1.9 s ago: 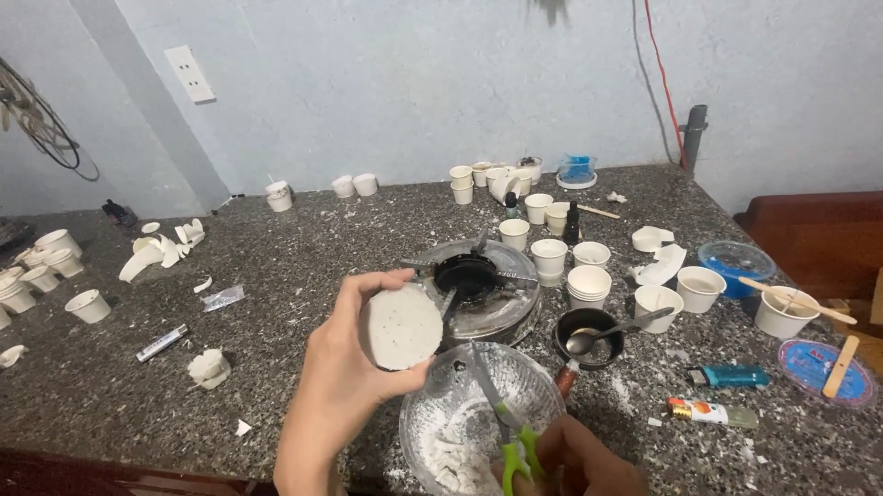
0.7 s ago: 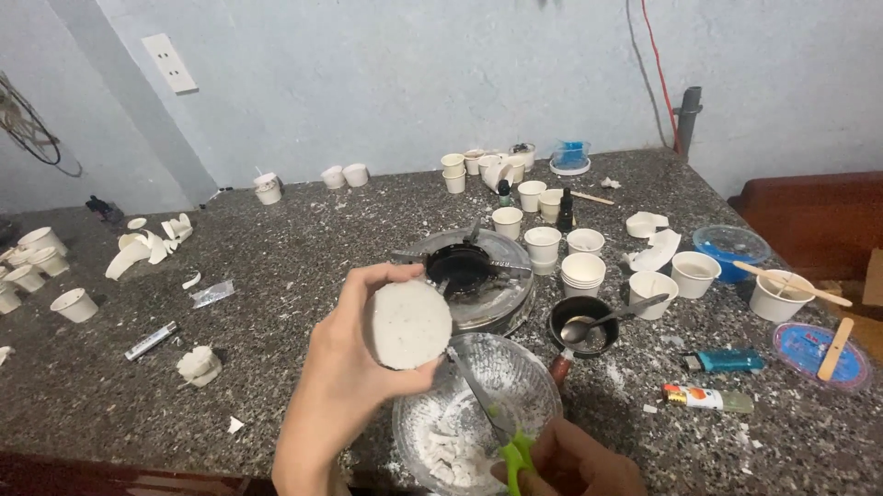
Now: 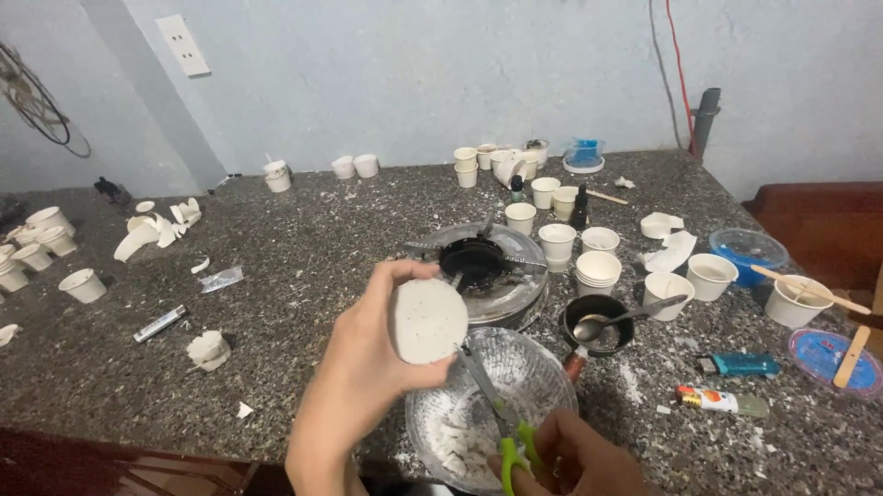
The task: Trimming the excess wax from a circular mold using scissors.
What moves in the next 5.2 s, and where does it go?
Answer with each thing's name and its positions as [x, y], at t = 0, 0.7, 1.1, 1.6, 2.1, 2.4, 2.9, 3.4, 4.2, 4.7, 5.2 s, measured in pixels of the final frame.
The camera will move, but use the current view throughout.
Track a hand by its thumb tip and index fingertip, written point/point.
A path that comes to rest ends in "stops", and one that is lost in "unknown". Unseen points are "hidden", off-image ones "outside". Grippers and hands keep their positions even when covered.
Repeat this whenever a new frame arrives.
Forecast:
round white wax block: [428, 321] [435, 312] [378, 308] [419, 312] [453, 319] [439, 316] [410, 319] [429, 329] [420, 330] [418, 331] [444, 334]
green-handled scissors: [502, 415] [521, 401] [536, 400] [519, 410] [512, 408] [509, 410] [508, 412] [494, 422] [496, 422] [503, 429] [510, 431]
left hand: [453, 370]/[431, 280] [457, 371]/[442, 278] [416, 350]/[372, 267] [449, 363]/[414, 275] [470, 375]/[453, 282] [455, 372]/[440, 280] [437, 367]/[410, 284] [447, 386]/[435, 298] [443, 381]/[424, 297] [441, 382]/[420, 298] [464, 388]/[451, 299]
right hand: [498, 465]/[541, 468] [533, 445]/[566, 463] [532, 439]/[571, 468] [507, 454]/[562, 464] [513, 458]/[559, 465] [520, 456]/[562, 465] [501, 458]/[559, 473] [497, 472]/[551, 476] [508, 464]/[552, 482] [504, 483]/[556, 484] [511, 480]/[567, 487]

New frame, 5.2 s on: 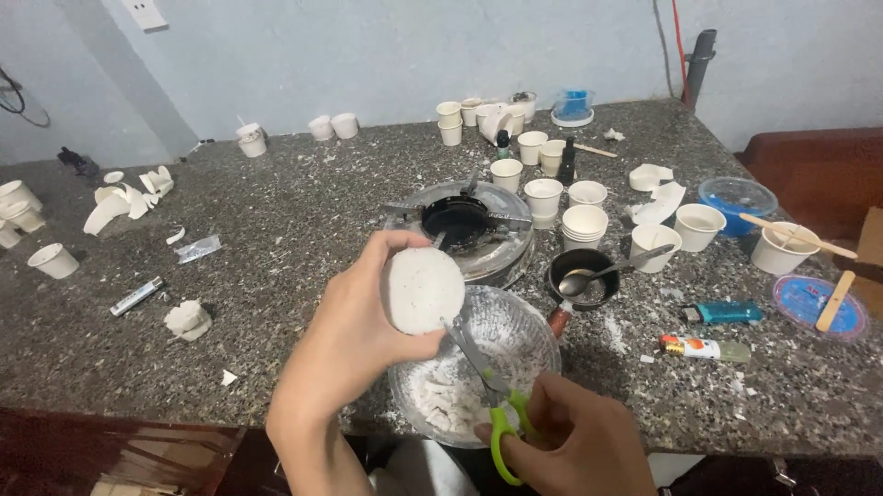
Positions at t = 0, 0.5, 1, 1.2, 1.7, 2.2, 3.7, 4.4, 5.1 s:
round white wax block: [424, 291] [423, 288] [406, 290] [415, 288] [421, 291] [419, 290] [415, 297] [450, 300] [443, 290]
green-handled scissors: [495, 386] [493, 384] [494, 383] [492, 381] [490, 386] [491, 387] [508, 371] [518, 362] [522, 364]
left hand: [445, 344]/[430, 255] [443, 343]/[430, 252] [438, 340]/[415, 252] [443, 343]/[426, 245] [444, 344]/[433, 252] [444, 340]/[430, 248] [446, 347]/[432, 254] [475, 352]/[475, 245] [487, 348]/[468, 248]
right hand: [496, 432]/[551, 436] [499, 430]/[553, 433] [492, 430]/[552, 434] [494, 431]/[546, 434] [487, 436]/[558, 448] [500, 435]/[554, 449] [497, 427]/[544, 424] [501, 414]/[560, 406] [513, 410]/[573, 412]

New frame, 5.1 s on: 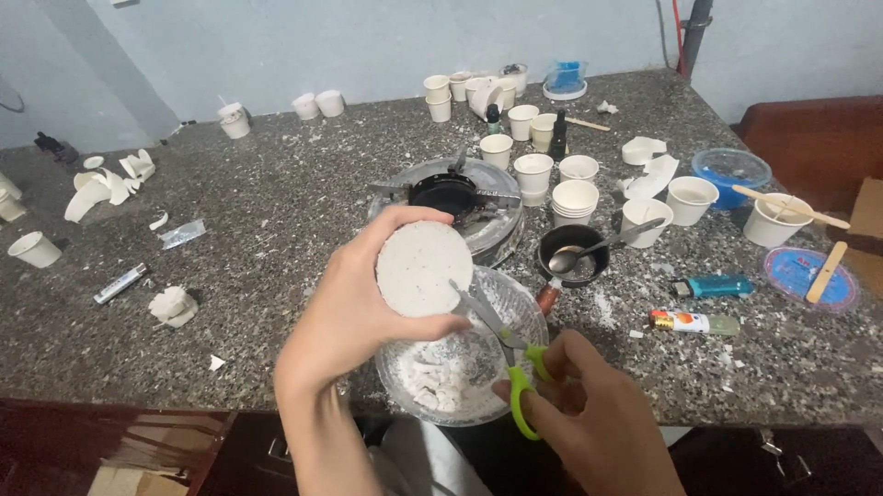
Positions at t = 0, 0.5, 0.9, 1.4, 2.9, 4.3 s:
round white wax block: [424, 269] [393, 266] [401, 274] [409, 271] [421, 272] [416, 270]
green-handled scissors: [509, 342] [503, 343] [483, 355] [495, 354] [499, 354] [485, 358]
left hand: [469, 326]/[449, 224] [438, 316]/[414, 221] [441, 327]/[422, 228] [439, 321]/[433, 229] [449, 319]/[448, 234] [434, 321]/[439, 232]
right hand: [501, 387]/[561, 388] [509, 388]/[551, 397] [470, 402]/[523, 393] [490, 405]/[547, 406] [494, 401]/[556, 408] [483, 408]/[542, 410]

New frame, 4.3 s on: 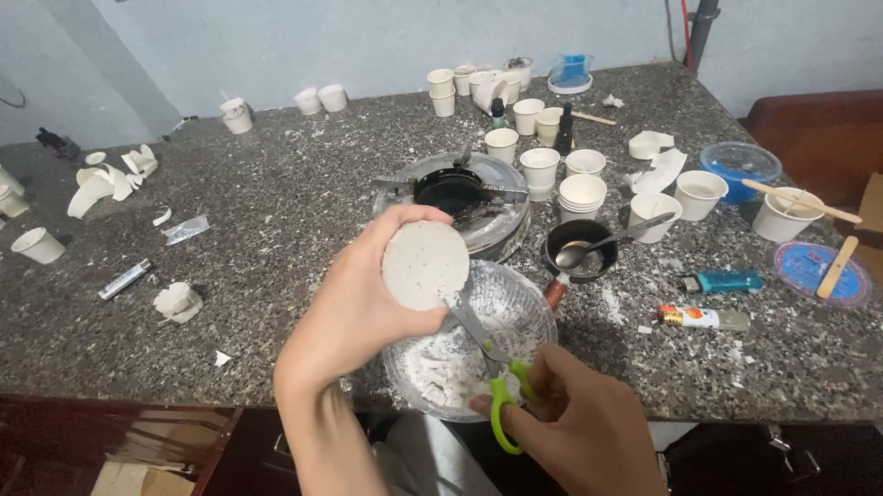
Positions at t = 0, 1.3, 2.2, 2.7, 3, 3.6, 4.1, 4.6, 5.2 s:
round white wax block: [425, 265] [395, 270] [424, 271] [410, 270] [398, 266] [413, 270] [422, 263] [410, 264] [392, 270]
left hand: [442, 317]/[448, 226] [431, 321]/[417, 224] [436, 322]/[448, 228] [429, 322]/[434, 226] [414, 318]/[420, 215] [425, 321]/[438, 220] [435, 313]/[441, 222] [430, 312]/[428, 220] [416, 325]/[415, 224]
right hand: [491, 404]/[550, 406] [491, 407]/[543, 411] [487, 415]/[555, 415] [505, 416]/[559, 421] [512, 410]/[559, 424] [475, 416]/[540, 416] [478, 408]/[552, 412] [497, 404]/[543, 409] [511, 409]/[551, 418]

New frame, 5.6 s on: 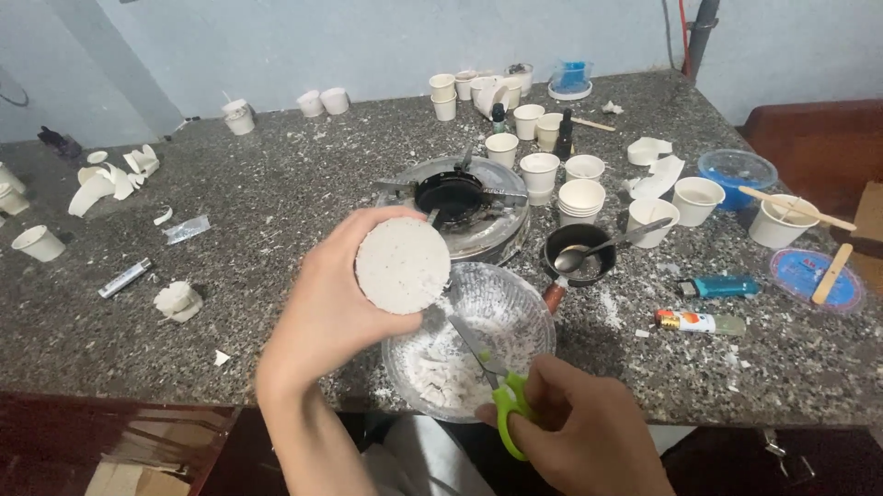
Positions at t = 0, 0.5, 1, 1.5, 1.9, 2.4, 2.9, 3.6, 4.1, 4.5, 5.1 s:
round white wax block: [403, 265] [420, 268] [443, 270] [436, 264] [428, 259] [434, 262] [430, 264] [414, 258] [439, 266] [428, 265] [400, 267]
green-handled scissors: [490, 364] [492, 361] [508, 357] [507, 352] [491, 366] [496, 349] [506, 350] [502, 357] [498, 353] [501, 356] [504, 365]
left hand: [420, 315]/[419, 220] [439, 317]/[438, 220] [454, 319]/[466, 227] [456, 314]/[456, 218] [438, 311]/[445, 213] [452, 308]/[451, 211] [445, 311]/[450, 220] [430, 307]/[430, 217] [451, 313]/[456, 223] [441, 315]/[445, 225] [419, 315]/[420, 225]
right hand: [503, 411]/[550, 418] [475, 409]/[541, 415] [489, 403]/[546, 411] [496, 406]/[549, 411] [497, 423]/[545, 419] [486, 404]/[540, 402] [515, 402]/[560, 405] [507, 406]/[553, 415] [488, 406]/[545, 413] [511, 402]/[561, 411] [505, 415]/[559, 418]

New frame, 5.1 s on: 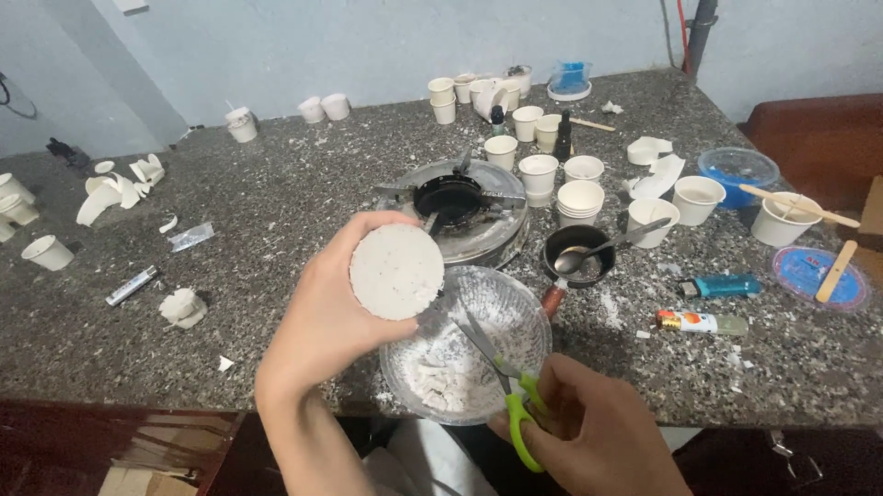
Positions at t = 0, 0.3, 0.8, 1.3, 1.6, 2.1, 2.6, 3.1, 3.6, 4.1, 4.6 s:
round white wax block: [396, 271] [420, 272] [412, 272] [392, 268] [399, 268] [425, 274] [402, 269] [399, 269] [422, 274] [421, 273] [414, 272]
left hand: [415, 319]/[415, 229] [434, 323]/[437, 228] [428, 320]/[431, 230] [413, 317]/[411, 224] [418, 316]/[415, 221] [440, 321]/[448, 230] [425, 319]/[424, 223] [419, 314]/[418, 221] [439, 317]/[445, 229] [436, 317]/[447, 229] [432, 317]/[436, 229]
right hand: [505, 418]/[559, 421] [486, 419]/[543, 416] [502, 405]/[549, 413] [500, 407]/[543, 420] [486, 411]/[544, 412] [489, 417]/[555, 419] [511, 408]/[557, 416] [494, 418]/[559, 420] [485, 422]/[550, 421] [507, 416]/[554, 421] [510, 410]/[554, 423]

